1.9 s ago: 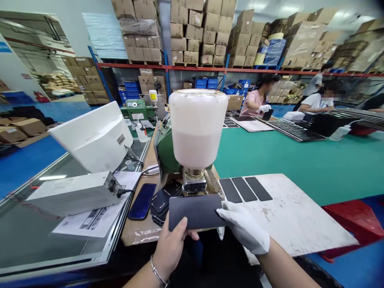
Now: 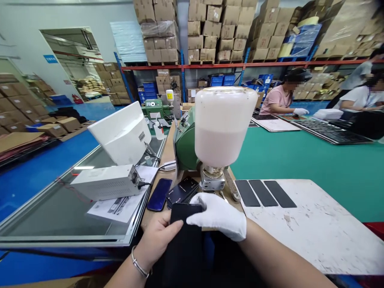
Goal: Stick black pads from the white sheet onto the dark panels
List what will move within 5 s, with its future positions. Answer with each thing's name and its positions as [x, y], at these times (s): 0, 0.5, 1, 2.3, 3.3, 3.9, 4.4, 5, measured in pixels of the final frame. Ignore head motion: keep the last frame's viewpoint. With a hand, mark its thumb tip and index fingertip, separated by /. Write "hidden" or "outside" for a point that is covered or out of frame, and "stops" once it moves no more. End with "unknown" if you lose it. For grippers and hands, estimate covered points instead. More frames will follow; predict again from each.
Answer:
dark rectangular panel: [185, 236] [244, 206] [175, 206] [165, 218] [214, 226] [238, 213] [301, 187] [299, 194]
left hand: [184, 222]/[187, 220] [224, 205]/[225, 210] [158, 206]/[162, 206] [145, 219]/[149, 223] [189, 199]/[204, 198] [181, 207]/[196, 202] unknown
right hand: [188, 220]/[192, 213] [259, 204]/[252, 199] [193, 204]/[188, 201] [190, 209]/[187, 214] [211, 210]/[209, 206] [240, 212]/[233, 202] [299, 176]/[301, 174] [262, 202]/[259, 194]

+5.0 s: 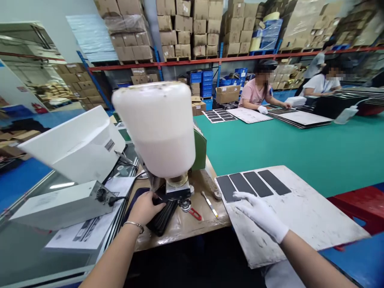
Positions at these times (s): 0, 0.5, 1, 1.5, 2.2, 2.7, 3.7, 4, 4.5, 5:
dark rectangular panel: hidden hidden hidden [189, 277] [199, 215] [140, 242] [148, 236] [173, 252] [185, 248] [152, 271]
dark rectangular panel: [160, 206] [165, 238] outside [159, 282] [148, 287] outside outside outside [151, 268] outside
left hand: [164, 204]/[159, 199] [153, 262]/[151, 244] outside/[182, 275] [154, 284]/[170, 258] [179, 226]/[181, 231] [115, 258]/[117, 272] [137, 247]/[139, 266] [165, 243]/[168, 231] [177, 219]/[183, 213] [148, 256]/[159, 245]
right hand: [237, 202]/[235, 194] [186, 225]/[172, 240] [179, 253]/[177, 233] [206, 256]/[205, 251] [218, 211]/[220, 215] [158, 235]/[159, 244] [169, 229]/[168, 237] [198, 218]/[194, 230] [187, 220]/[180, 215] [152, 253]/[160, 237]

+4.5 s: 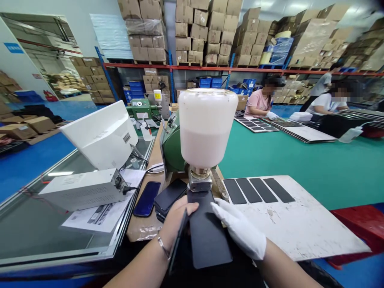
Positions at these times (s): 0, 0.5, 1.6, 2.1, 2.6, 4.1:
dark rectangular panel: [208, 228] [178, 244] [225, 208] [192, 205] [157, 225] [251, 222]
dark rectangular panel: [177, 242] [159, 275] [186, 252] [146, 252] [106, 281] hidden
left hand: [199, 205]/[202, 201] [176, 230]/[182, 225] [207, 213]/[206, 217] [174, 201]/[180, 206] [139, 226]/[149, 219] unknown
right hand: [212, 203]/[202, 201] [180, 228]/[184, 218] [240, 205]/[242, 205] [212, 204]/[210, 203] [180, 220]/[178, 210] [246, 217]/[238, 201]

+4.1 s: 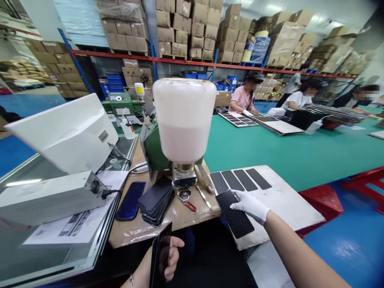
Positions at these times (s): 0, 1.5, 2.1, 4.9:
dark rectangular panel: hidden [206, 215] [184, 203] [139, 226]
dark rectangular panel: hidden [172, 233] [127, 269] outside
right hand: [230, 208]/[223, 195] [216, 211]/[213, 225] [195, 196]/[192, 208] [153, 219]/[145, 215]

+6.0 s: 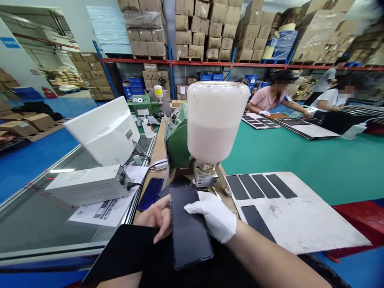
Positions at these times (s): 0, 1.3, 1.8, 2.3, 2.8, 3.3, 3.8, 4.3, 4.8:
dark rectangular panel: [190, 226] [280, 223] stops
dark rectangular panel: [129, 253] [200, 254] [232, 199] [163, 208] [212, 231] [194, 226] [207, 231] [230, 199] [158, 218]
left hand: [159, 204]/[181, 194] [222, 229]/[225, 247] [221, 207]/[221, 204] [146, 216]/[144, 234] [212, 209]/[214, 203] [189, 199]/[192, 194] [203, 248]/[209, 244] [211, 193]/[213, 197] [134, 219]/[137, 220]
right hand: [188, 211]/[182, 205] [224, 260]/[214, 241] unknown

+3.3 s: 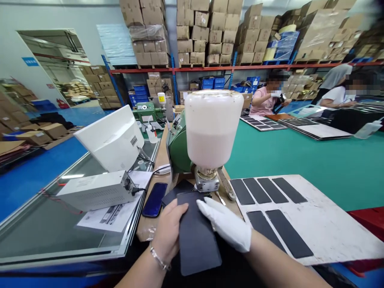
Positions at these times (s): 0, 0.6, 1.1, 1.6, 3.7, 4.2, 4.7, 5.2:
dark rectangular panel: [197, 232] [211, 237] [235, 204] [162, 224] [310, 228] stops
small bunch of dark panels: hidden hidden hidden hidden [182, 195] [179, 193] [201, 264] [181, 243]
left hand: [191, 204]/[193, 199] [206, 256]/[213, 251] [212, 198]/[215, 202] [137, 225]/[141, 225] [184, 198]/[180, 197] [178, 203]/[172, 202] [196, 249]/[206, 249] [199, 215]/[206, 227]

